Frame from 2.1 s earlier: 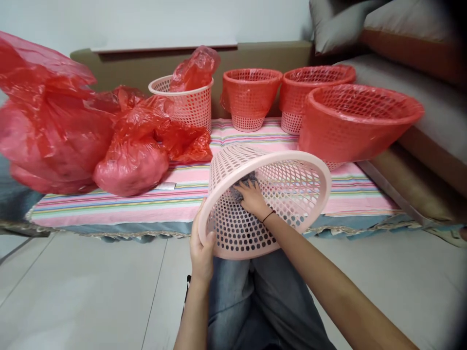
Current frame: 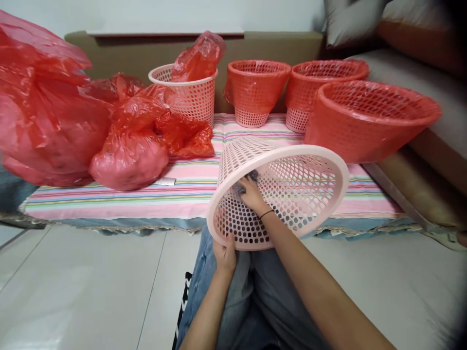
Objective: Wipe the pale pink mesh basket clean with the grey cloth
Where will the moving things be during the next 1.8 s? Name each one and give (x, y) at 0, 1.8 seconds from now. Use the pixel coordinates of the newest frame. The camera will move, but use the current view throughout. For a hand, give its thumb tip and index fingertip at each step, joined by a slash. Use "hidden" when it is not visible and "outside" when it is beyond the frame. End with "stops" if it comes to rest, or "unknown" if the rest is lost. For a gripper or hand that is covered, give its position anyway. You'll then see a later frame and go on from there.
pale pink mesh basket: (273, 191) (287, 192)
left hand: (230, 231)/(216, 212) (232, 218)/(231, 193)

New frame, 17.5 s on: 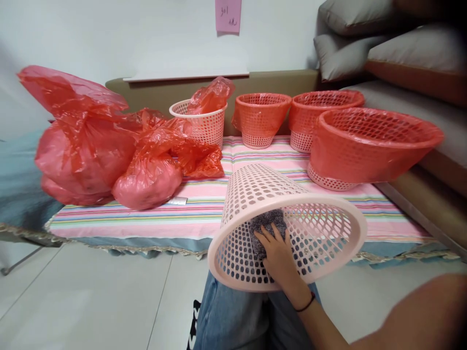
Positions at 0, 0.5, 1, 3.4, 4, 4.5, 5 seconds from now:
pale pink mesh basket: (281, 228) (283, 228) (278, 228) (323, 269) (276, 252) (264, 238) (253, 227)
grey cloth: (266, 227) (267, 230) (267, 228) outside (286, 339) (267, 300) (257, 285)
right hand: (270, 255)/(254, 232) (270, 255)/(254, 232) (270, 256)/(254, 232) outside/(286, 346) outside/(282, 318) (283, 324)/(264, 283) unknown

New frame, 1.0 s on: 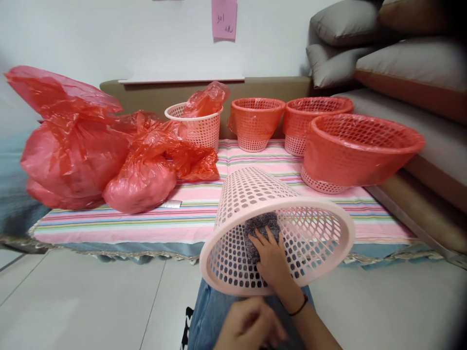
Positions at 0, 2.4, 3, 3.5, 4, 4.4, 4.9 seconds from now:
pale pink mesh basket: (272, 231) (312, 273) (268, 256) (256, 242) (246, 232) stops
grey cloth: (261, 231) outside (277, 346) (259, 306) (249, 291) (243, 281) (245, 279)
left hand: (279, 311)/(285, 345) (221, 281)/(206, 249) (212, 251)/(203, 227) (204, 239)/(194, 218) (189, 233)/(181, 216) (185, 236)/(176, 220) (187, 240)/(181, 225)
right hand: (264, 260)/(248, 236) outside outside/(274, 324) (274, 331)/(257, 288) unknown

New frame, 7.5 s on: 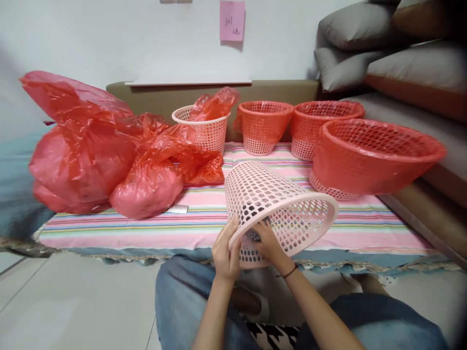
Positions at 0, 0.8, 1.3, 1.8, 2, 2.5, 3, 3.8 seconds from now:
pale pink mesh basket: (276, 211) (266, 195) (272, 199) (285, 231) (280, 221) (274, 215) (266, 226) (264, 226)
grey cloth: (253, 229) (268, 250) (280, 274) (266, 186) (257, 189) (236, 182) (228, 201) (232, 199)
left hand: (237, 239)/(237, 220) (219, 197)/(218, 190) (230, 199)/(226, 193) (265, 162)/(282, 145) (260, 151)/(275, 144) (260, 149)/(256, 147) (258, 158)/(249, 161) (255, 156)/(250, 159)
right hand: (254, 240)/(243, 222) (276, 280)/(256, 249) (293, 291)/(282, 262) (278, 198)/(267, 180) (268, 196)/(258, 186) (241, 182)/(237, 181) (226, 221)/(221, 200) (236, 194)/(228, 197)

